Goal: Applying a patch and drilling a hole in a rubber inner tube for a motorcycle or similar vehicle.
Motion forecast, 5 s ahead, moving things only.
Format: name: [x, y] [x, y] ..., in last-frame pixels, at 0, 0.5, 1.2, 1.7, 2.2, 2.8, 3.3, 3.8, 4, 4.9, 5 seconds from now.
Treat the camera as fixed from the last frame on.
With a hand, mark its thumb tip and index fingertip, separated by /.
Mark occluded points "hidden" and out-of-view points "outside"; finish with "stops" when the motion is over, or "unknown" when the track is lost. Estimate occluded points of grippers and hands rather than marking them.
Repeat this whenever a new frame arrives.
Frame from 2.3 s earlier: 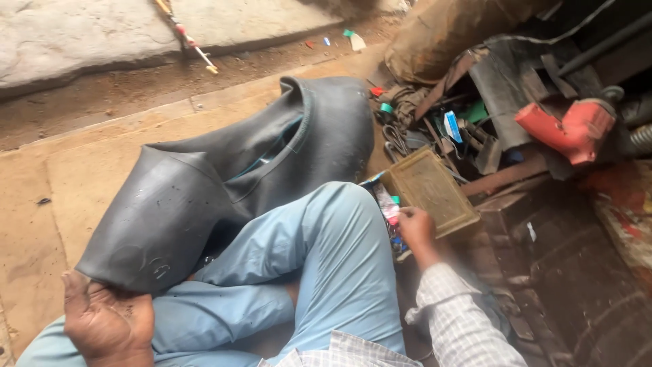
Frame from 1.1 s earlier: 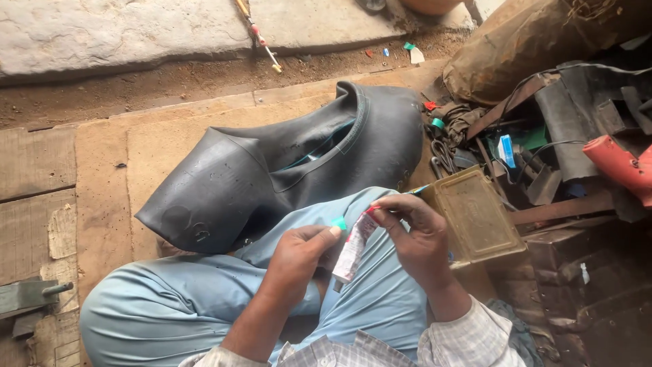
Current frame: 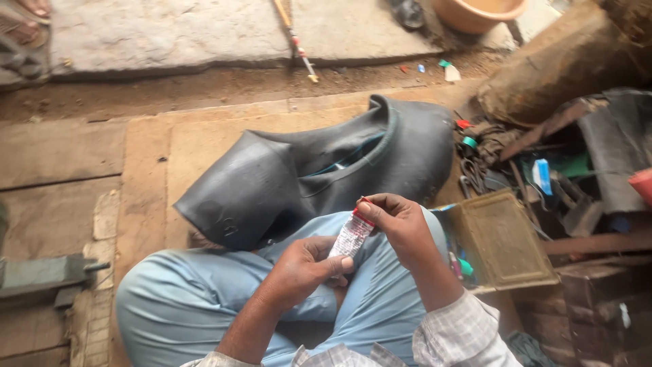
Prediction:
white and red glue tube: [350, 236] [320, 237] [291, 245] [288, 231] [294, 236] [292, 236] [293, 237] [295, 241] [295, 240] [300, 214] [298, 216]
left hand: [351, 261]/[354, 246] [315, 264]/[321, 261] [290, 267]/[293, 255] [290, 257]/[291, 250] [293, 259]/[292, 251] [290, 260]/[288, 248] [294, 262]/[290, 253] [298, 261]/[294, 256] [297, 261]/[293, 254] [271, 243]/[269, 239] [268, 245]/[266, 241]
right hand: [367, 204]/[361, 204] [325, 208]/[325, 217] [300, 214]/[300, 218] [306, 216]/[311, 221] [307, 216]/[305, 212] [311, 212]/[304, 215] [307, 212]/[302, 218] [303, 217]/[302, 222] [305, 216]/[303, 221] [326, 196]/[320, 201] [323, 197]/[317, 202]

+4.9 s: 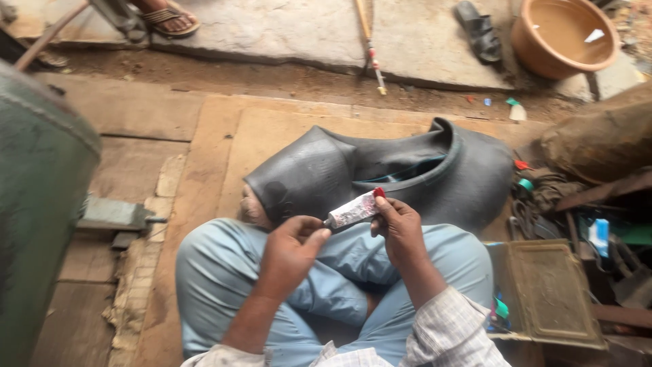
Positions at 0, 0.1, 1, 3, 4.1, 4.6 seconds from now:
white and red glue tube: [354, 210] [352, 211] [316, 183] [246, 183] [303, 205] [298, 189]
small black glue cap: [326, 222] [323, 225] [286, 190] [225, 148] [273, 219] [267, 199]
left hand: [326, 229]/[323, 226] [324, 230]/[320, 227] [279, 184]/[276, 196] [234, 147]/[239, 154] [264, 206]/[268, 226] [254, 189]/[259, 213]
right hand: [380, 199]/[372, 203] [377, 200]/[369, 204] [334, 176]/[327, 183] [444, 350]/[461, 333] [318, 205]/[311, 204] [311, 190]/[305, 191]

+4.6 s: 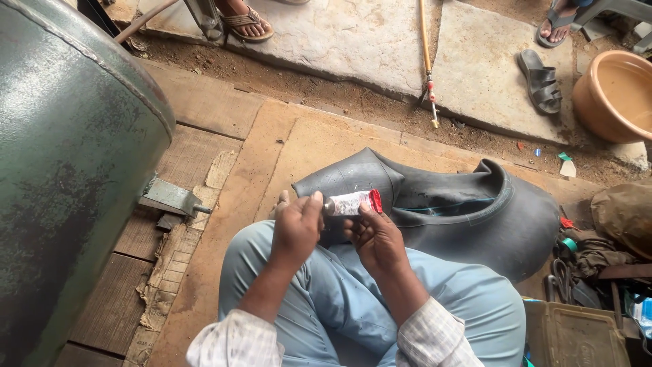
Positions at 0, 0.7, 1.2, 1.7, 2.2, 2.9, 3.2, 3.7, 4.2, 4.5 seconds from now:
white and red glue tube: [354, 203] [359, 189] [347, 195] [352, 195] [342, 199] [387, 188] [358, 207] [360, 210] [361, 210] [378, 202]
left hand: [316, 195]/[315, 219] [295, 196]/[305, 201] [293, 194]/[304, 198] [291, 193]/[303, 196] [291, 194]/[302, 195] [292, 204]/[297, 204] [306, 207]/[314, 218] [323, 213]/[317, 216] [321, 213]/[318, 218] [310, 201]/[298, 189]
right hand: [366, 205]/[359, 206] [368, 189]/[367, 191] [352, 195]/[355, 191] [357, 195]/[360, 190] [347, 197]/[349, 194] [399, 193]/[394, 199] [370, 209]/[364, 211] [370, 211]/[369, 214] [372, 211]/[368, 211] [392, 204]/[388, 209]

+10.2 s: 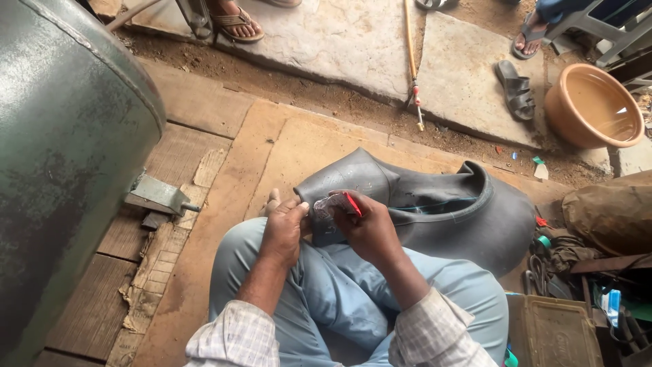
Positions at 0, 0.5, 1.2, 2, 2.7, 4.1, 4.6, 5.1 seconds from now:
black rubber inner tube: [410, 209] [410, 209] [409, 210] [411, 212] [409, 209] [403, 202] [398, 201] [394, 199]
white and red glue tube: [339, 204] [343, 206] [350, 198] [346, 203] [351, 198] [544, 330] [533, 307] hidden
left hand: [305, 204]/[315, 195] [304, 201]/[311, 192] [304, 203]/[311, 194] [304, 204]/[310, 195] [304, 204]/[313, 196] [285, 177]/[289, 178] unknown
right hand: [336, 207]/[337, 194] [338, 211]/[337, 199] [339, 211]/[338, 196] [338, 207]/[340, 197] [341, 205]/[343, 197] [522, 334]/[528, 332] [520, 303]/[518, 302] [503, 300]/[504, 299]

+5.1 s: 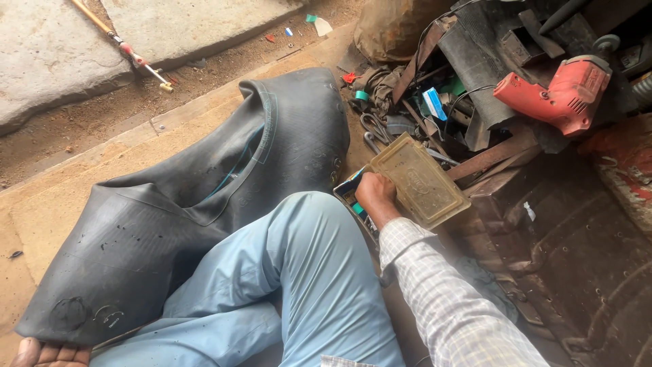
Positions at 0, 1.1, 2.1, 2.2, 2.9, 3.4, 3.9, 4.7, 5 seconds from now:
black rubber inner tube: [204, 199] [206, 197] [210, 199] [216, 196] [192, 228] stops
olive plastic box with hinged lid: [411, 186] [411, 186] [390, 217] [384, 223] stops
small tire repair patch: hidden hidden [433, 161] [417, 162] [229, 311] [207, 325] [206, 335] [204, 337] [207, 326]
left hand: outside/[1, 306] [29, 333]/[52, 310] [47, 335]/[66, 312] [82, 335]/[77, 321] outside [192, 355]/[196, 344] [198, 348]/[206, 338] [194, 345]/[203, 337] [173, 348]/[193, 334]
right hand: [364, 188]/[365, 184] [366, 189]/[369, 185] [437, 144]/[442, 161] [421, 143]/[422, 159] [234, 305]/[230, 301] [214, 320]/[206, 309] [207, 323]/[203, 315] [204, 325]/[200, 317] [209, 317]/[203, 308]

